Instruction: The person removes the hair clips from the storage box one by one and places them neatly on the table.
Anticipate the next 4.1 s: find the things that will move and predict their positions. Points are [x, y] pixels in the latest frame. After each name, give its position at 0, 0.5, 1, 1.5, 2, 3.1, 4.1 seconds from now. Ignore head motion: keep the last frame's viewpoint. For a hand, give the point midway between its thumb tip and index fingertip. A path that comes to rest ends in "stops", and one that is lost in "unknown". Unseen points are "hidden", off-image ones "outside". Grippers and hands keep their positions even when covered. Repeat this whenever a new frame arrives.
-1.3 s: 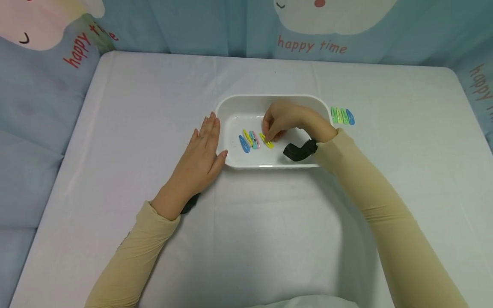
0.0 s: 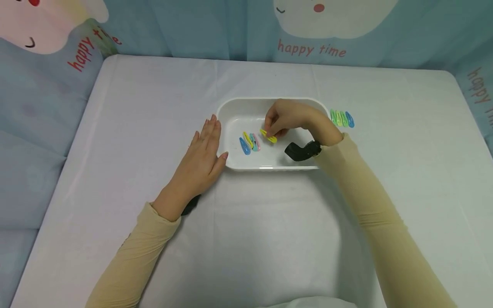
yellow hair clip: [269, 136] [268, 131] [269, 125] [281, 121] [292, 118] [313, 108] [329, 105]
right hand: [265, 135] [263, 130] [265, 122] [277, 118] [289, 116] [311, 106] [326, 103]

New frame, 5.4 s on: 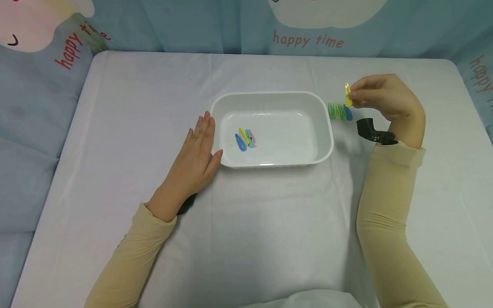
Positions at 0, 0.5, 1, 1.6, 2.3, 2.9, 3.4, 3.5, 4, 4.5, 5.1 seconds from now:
yellow hair clip: [348, 95] [353, 95] [356, 96] [358, 99] [357, 105] [356, 109] [356, 111] stops
right hand: [346, 93] [352, 94] [357, 94] [357, 97] [356, 101] [353, 104] [352, 106] [353, 107] [354, 109] [357, 110] [358, 104]

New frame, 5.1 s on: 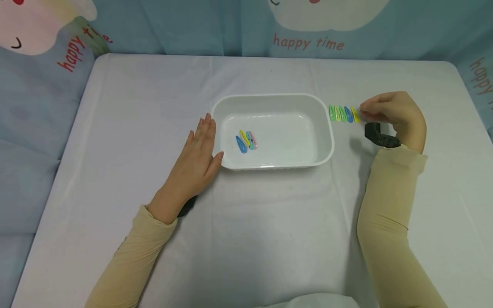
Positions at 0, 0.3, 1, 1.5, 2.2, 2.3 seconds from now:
right hand: [358, 105] [352, 102] [342, 95] [328, 97] [301, 105] [298, 105]

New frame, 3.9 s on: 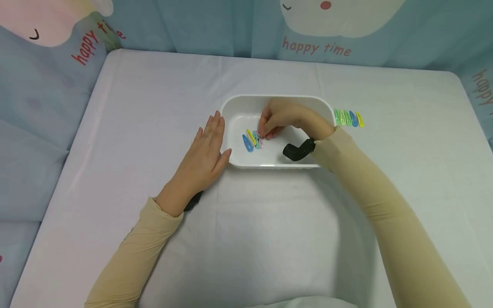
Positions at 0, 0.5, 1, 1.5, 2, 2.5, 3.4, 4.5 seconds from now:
pink hair clip: [260, 141] [260, 141] [261, 140] [264, 140] [265, 140] [266, 138] [268, 128] [299, 117]

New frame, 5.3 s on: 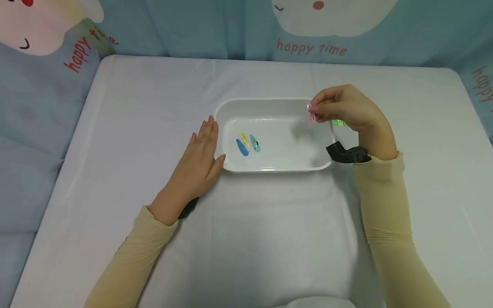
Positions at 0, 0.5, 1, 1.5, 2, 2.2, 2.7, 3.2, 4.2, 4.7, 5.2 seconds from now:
pink hair clip: [311, 114] [321, 110] [329, 108] [340, 105] [345, 104] [347, 104] [351, 104] [357, 105] [368, 108] [369, 110] [369, 113]
right hand: [307, 109] [317, 105] [325, 103] [337, 100] [343, 99] [345, 99] [350, 99] [357, 98] [367, 102] [368, 104] [367, 107]

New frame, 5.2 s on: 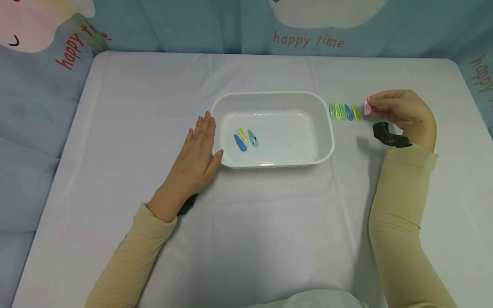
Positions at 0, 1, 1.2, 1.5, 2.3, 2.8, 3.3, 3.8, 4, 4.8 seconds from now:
right hand: [365, 100] [360, 106] [362, 107] [363, 108] [364, 107] [366, 104] [363, 98] [355, 92] [349, 91] [322, 101]

